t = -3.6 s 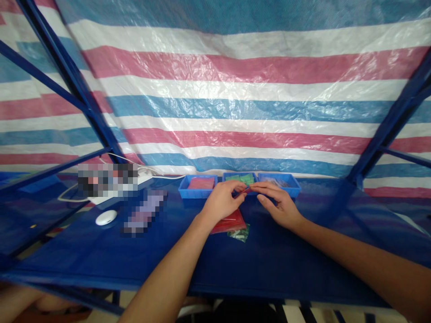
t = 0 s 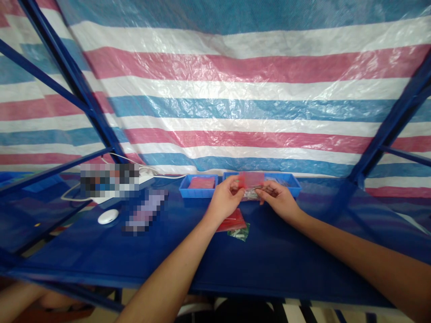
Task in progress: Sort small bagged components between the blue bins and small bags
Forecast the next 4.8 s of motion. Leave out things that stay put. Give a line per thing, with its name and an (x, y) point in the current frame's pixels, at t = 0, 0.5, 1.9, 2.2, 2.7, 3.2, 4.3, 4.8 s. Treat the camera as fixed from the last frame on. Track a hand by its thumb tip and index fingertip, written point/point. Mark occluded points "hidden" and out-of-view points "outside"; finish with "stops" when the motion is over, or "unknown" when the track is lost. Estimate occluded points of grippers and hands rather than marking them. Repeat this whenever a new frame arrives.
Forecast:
left hand: (247, 190)/(248, 182) (237, 188)/(247, 186) (239, 189)/(248, 186) (255, 196)/(255, 188) (248, 187)/(252, 187) (246, 187)/(247, 191) (247, 190)/(244, 184) (248, 193)/(248, 198)
right hand: (258, 192)/(257, 189) (264, 189)/(259, 189) (264, 189)/(259, 189) (262, 192)/(255, 194) (260, 191)/(262, 177) (259, 191)/(259, 190) (261, 189)/(261, 185) (261, 190)/(257, 188)

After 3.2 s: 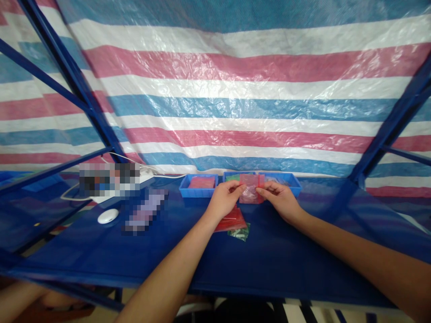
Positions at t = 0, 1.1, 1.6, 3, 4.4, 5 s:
pink zip bag of small components: (252, 188) (255, 186) (251, 187) (249, 188) (205, 182) (208, 181)
left hand: (246, 186)/(247, 191) (247, 190)/(244, 184) (248, 193)/(248, 197) (253, 193)/(251, 181) (200, 181)/(205, 178) (204, 182)/(207, 187)

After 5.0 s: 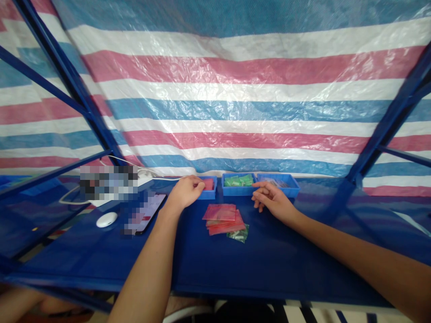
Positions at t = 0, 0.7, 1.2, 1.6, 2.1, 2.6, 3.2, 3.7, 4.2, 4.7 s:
pink zip bag of small components: (220, 212) (220, 212) (220, 212) (222, 211) (234, 200) (237, 198) (244, 191) (245, 198) (253, 196) (246, 193)
left hand: (203, 184)/(206, 189) (213, 187)/(213, 186) (217, 204)/(214, 185) (218, 182)/(217, 184) (241, 203)/(241, 205) (238, 192)/(242, 193) (243, 194)/(239, 185) (245, 196)/(245, 190) (241, 193)/(237, 186) (246, 195)/(249, 198)
right hand: (255, 194)/(253, 188) (250, 220)/(240, 204) (250, 245)/(234, 227) (249, 227)/(235, 216) (252, 206)/(248, 204) (257, 199)/(259, 191) (257, 195)/(258, 190) (254, 199)/(254, 197) (257, 191)/(262, 192) (257, 195)/(254, 188)

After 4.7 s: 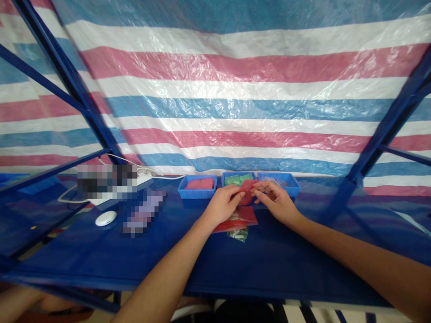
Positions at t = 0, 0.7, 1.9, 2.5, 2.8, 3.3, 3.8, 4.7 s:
left hand: (247, 194)/(250, 197) (241, 188)/(241, 182) (245, 190)/(248, 194) (256, 200)/(252, 198) (245, 189)/(249, 188) (251, 194)/(251, 191) (248, 191)/(249, 189) (247, 195)/(246, 174)
right hand: (257, 194)/(255, 187) (258, 191)/(261, 191) (257, 192)/(259, 192) (256, 200)/(251, 197) (257, 193)/(259, 182) (256, 197)/(255, 196) (256, 197)/(255, 200) (256, 193)/(255, 193)

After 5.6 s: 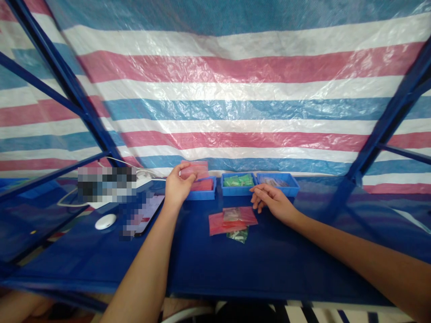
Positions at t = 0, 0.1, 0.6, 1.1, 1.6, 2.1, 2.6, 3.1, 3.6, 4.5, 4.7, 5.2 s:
pink zip bag of small components: (194, 170) (197, 173) (203, 184) (205, 184) (198, 185) stops
pink zip bag with a dark component: (239, 216) (239, 216) (239, 216) (239, 216) (236, 215) (239, 203) (242, 202) stops
pink zip bag with a small circuit board: (223, 225) (223, 225) (223, 225) (223, 225) (223, 225) (223, 225) (223, 225) (226, 221) (234, 218) (249, 220) (246, 219) (243, 219)
left hand: (196, 175)/(189, 166) (197, 176)/(192, 168) (200, 186)/(200, 181) (204, 187)/(207, 189) (208, 186)/(209, 192) (210, 187)/(208, 192) (211, 189)/(208, 195) (214, 179)/(215, 181) (245, 202)/(245, 206) (231, 200)/(240, 198) (230, 197)/(240, 193) (238, 200)/(244, 199)
right hand: (256, 190)/(252, 192) (256, 191)/(251, 193) (255, 192)/(251, 194) (250, 214)/(245, 209) (250, 223)/(240, 220) (253, 206)/(247, 206) (247, 231)/(237, 216) (246, 232)/(235, 227) (250, 216)/(243, 216) (260, 198)/(258, 204) (251, 223)/(248, 220) (250, 252)/(239, 241)

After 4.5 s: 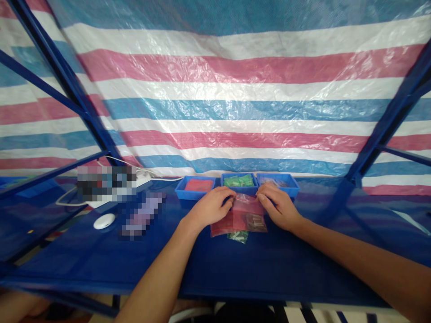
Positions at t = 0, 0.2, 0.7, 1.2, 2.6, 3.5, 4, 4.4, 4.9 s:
pink zip bag with a small circuit board: (249, 221) (246, 220) (243, 219) (241, 220) (250, 204) (248, 198) (247, 197) (248, 196) (251, 194)
left hand: (231, 200)/(240, 198) (230, 197)/(240, 193) (238, 201)/(245, 199) (238, 213)/(244, 207) (246, 200)/(245, 190) (244, 196)/(240, 196) (243, 193)/(242, 190) (245, 195)/(241, 192) (241, 191)/(237, 191)
right hand: (261, 198)/(258, 204) (251, 224)/(248, 220) (250, 252)/(239, 242) (248, 244)/(240, 243) (255, 197)/(254, 196) (256, 195)/(255, 198) (256, 194)/(256, 198) (256, 193)/(256, 198) (259, 190)/(259, 195)

